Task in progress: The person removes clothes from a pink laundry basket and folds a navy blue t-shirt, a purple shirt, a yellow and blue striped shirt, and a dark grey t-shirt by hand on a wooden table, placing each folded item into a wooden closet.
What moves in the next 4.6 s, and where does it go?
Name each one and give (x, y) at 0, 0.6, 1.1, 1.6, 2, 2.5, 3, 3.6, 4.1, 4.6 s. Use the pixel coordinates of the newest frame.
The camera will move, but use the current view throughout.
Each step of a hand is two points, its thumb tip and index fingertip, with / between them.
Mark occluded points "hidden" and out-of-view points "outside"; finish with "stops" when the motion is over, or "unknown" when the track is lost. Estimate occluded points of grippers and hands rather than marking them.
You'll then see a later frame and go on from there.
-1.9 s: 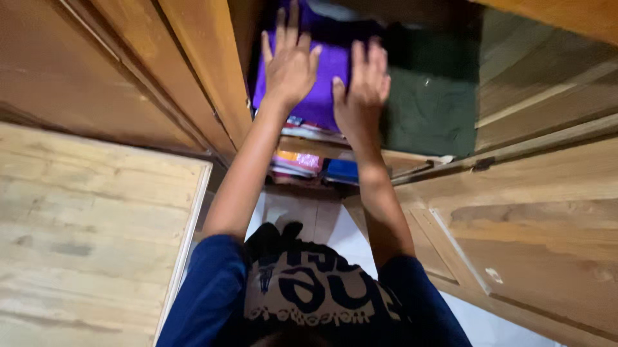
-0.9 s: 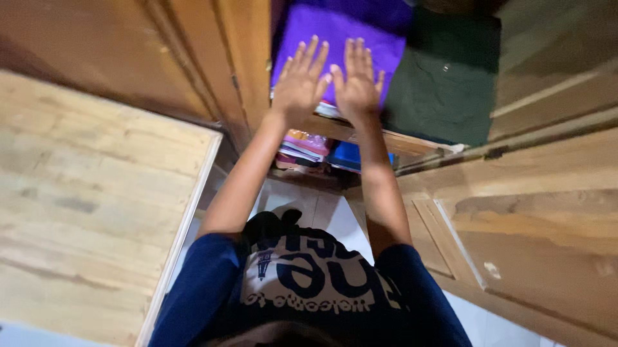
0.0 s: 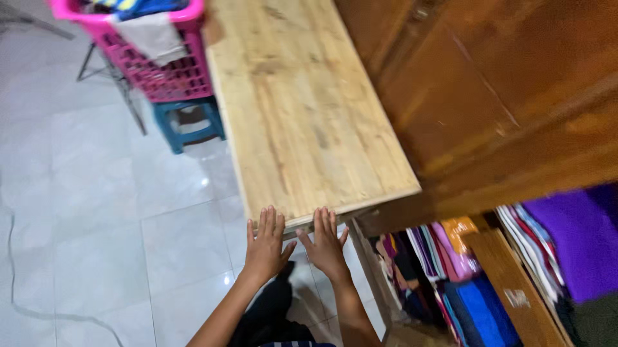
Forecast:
yellow and blue striped shirt: (124, 5) (124, 5) (124, 5) (124, 5) outside outside (205, 14) (259, 49) (269, 95) (267, 76)
left hand: (294, 243)/(279, 213) (146, 164)/(128, 141) (136, 86)/(121, 71) outside outside outside outside outside (253, 76)/(266, 66) (242, 36)/(242, 34)
right hand: (298, 231)/(321, 209) (146, 159)/(169, 136) (128, 78)/(145, 67) outside outside outside outside (196, 48)/(208, 47) (264, 104)/(282, 101) (293, 102)/(300, 104)

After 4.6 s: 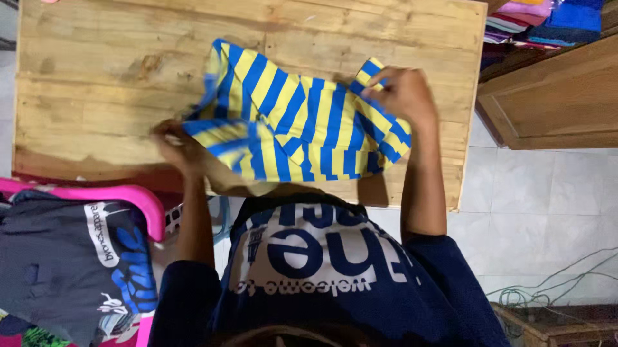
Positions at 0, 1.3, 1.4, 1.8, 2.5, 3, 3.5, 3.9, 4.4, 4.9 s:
yellow and blue striped shirt: (295, 120) (303, 91) (306, 91) (303, 88) outside (330, 63) (322, 82) (325, 70) (321, 66) (318, 59)
left hand: (181, 128)/(178, 127) (215, 126)/(211, 117) (197, 123)/(186, 116) (137, 113)/(124, 111) outside (207, 113)/(236, 94) (218, 151)/(220, 136) (190, 62)/(202, 53) (205, 125)/(196, 111) (192, 120)/(188, 123)
right hand: (369, 100)/(372, 92) (354, 101)/(345, 82) (370, 106)/(361, 85) (383, 130)/(383, 117) outside (441, 129)/(443, 116) (458, 148)/(454, 140) (486, 86)/(489, 78) (344, 166)/(350, 159) (401, 35)/(403, 26)

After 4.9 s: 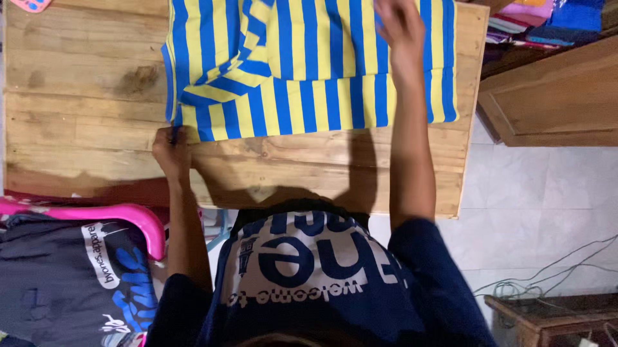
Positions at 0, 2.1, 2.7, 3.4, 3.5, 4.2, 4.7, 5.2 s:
yellow and blue striped shirt: (311, 63) (312, 89) (316, 93) (319, 92) (316, 92) (301, 88) (311, 96) (305, 113)
left hand: (181, 128)/(176, 131) (203, 120)/(192, 105) (196, 122)/(189, 110) (207, 147)/(207, 145) (219, 141)/(218, 137) (239, 63)/(223, 39) (182, 26)/(176, 27) (162, 55)/(166, 51)

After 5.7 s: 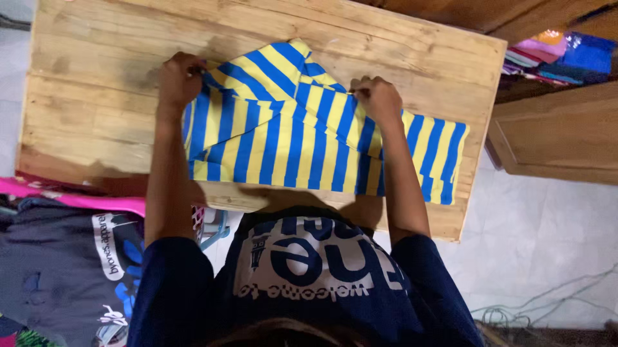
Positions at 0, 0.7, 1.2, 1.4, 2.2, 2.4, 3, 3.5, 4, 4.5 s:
yellow and blue striped shirt: (319, 133) (318, 120) (322, 128) (321, 130) (326, 119) (324, 119) (323, 123) (319, 122) (317, 120) (280, 116)
left hand: (196, 68)/(205, 64) (188, 65)/(197, 66) (194, 74)/(200, 67) (197, 65)/(202, 65) (209, 60)/(203, 56) (210, 58)/(205, 47) (307, 123)/(292, 75) (242, 75)/(219, 49) (349, 118)/(342, 89) (315, 115)/(319, 101)
right hand: (359, 94)/(358, 88) (471, 65)/(477, 59) (455, 301)/(455, 282) outside/(374, 341) (463, 147)/(466, 120) (448, 137)/(457, 117) (451, 140)/(446, 122) (444, 138)/(456, 123) (444, 134)/(444, 127) (371, 120)/(379, 94)

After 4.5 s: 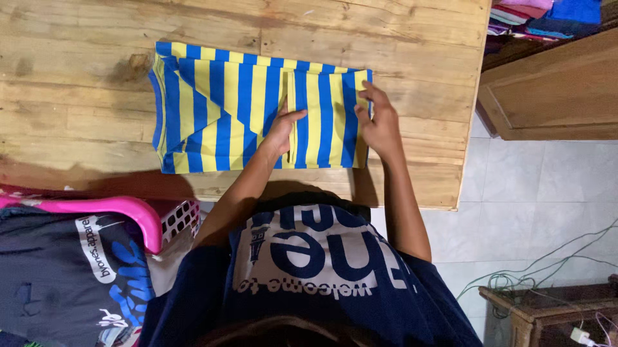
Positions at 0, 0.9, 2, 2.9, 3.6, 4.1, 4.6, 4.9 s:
yellow and blue striped shirt: (263, 111) (260, 110) (260, 110) (267, 110) (237, 113) (244, 116) (244, 116) (248, 121)
left hand: (299, 106)/(302, 91) (321, 97)/(309, 69) (318, 106)/(304, 77) (317, 100)/(298, 72) (288, 181)/(291, 182) (244, 103)/(230, 80) (240, 103)/(215, 78) (249, 140)/(224, 118)
right hand: (356, 107)/(363, 80) (329, 87)/(354, 65) (329, 91)/(347, 69) (364, 124)/(367, 111) (203, 115)/(210, 69) (249, 116)/(258, 88) (260, 98)/(281, 70) (285, 121)/(302, 100)

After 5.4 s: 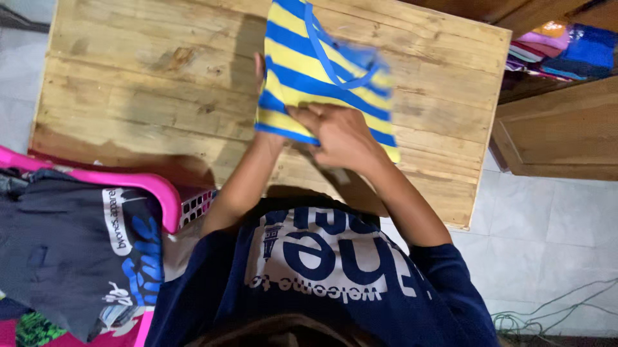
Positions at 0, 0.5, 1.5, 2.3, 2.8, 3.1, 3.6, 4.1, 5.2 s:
yellow and blue striped shirt: (326, 85) (330, 122) (327, 118) (449, 191) (562, 198) outside outside outside outside
left hand: (260, 66)/(292, 58) (315, 122)/(298, 95) (308, 118)/(285, 90) (415, 179)/(415, 161) (528, 192)/(551, 177) outside outside outside outside
right hand: (311, 144)/(292, 112) (337, 141)/(351, 119) (365, 134)/(378, 115) (474, 216)/(495, 194) (579, 221)/(604, 201) outside outside outside outside

